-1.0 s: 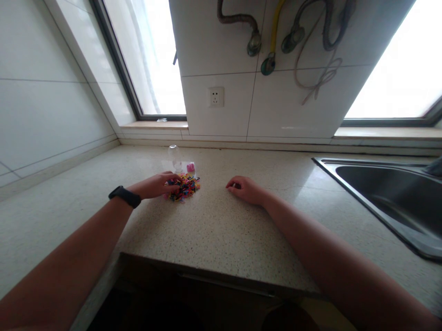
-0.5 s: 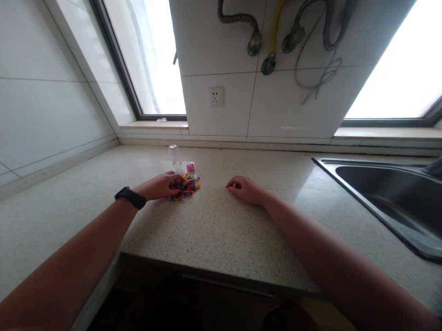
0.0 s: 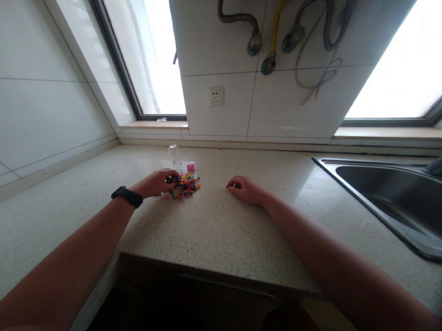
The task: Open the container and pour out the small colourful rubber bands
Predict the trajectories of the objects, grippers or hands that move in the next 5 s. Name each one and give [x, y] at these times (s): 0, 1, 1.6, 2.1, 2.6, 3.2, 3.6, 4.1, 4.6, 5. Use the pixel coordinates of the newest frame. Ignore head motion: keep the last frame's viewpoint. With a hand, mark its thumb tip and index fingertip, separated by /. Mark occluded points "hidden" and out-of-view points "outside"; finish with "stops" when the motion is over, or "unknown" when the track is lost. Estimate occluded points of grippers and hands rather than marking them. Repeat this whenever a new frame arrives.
left hand: [176, 184]/[180, 179] [174, 175]/[174, 172] [174, 175]/[173, 175] [174, 179]/[173, 178] [174, 182]/[174, 180] [151, 205]/[147, 206] [164, 194]/[161, 189] [167, 208]/[175, 178] [172, 199]/[178, 179] [177, 191]/[178, 177]

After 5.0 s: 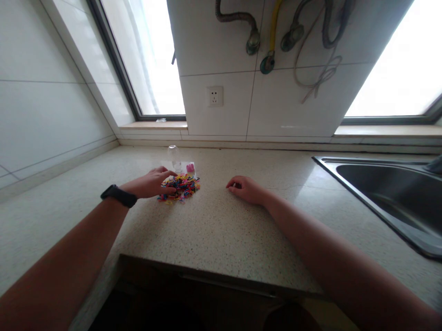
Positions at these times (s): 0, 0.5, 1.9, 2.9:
left hand: [176, 190]/[178, 176] [188, 195]/[191, 179] [195, 201]/[200, 180] [204, 199]/[203, 181]

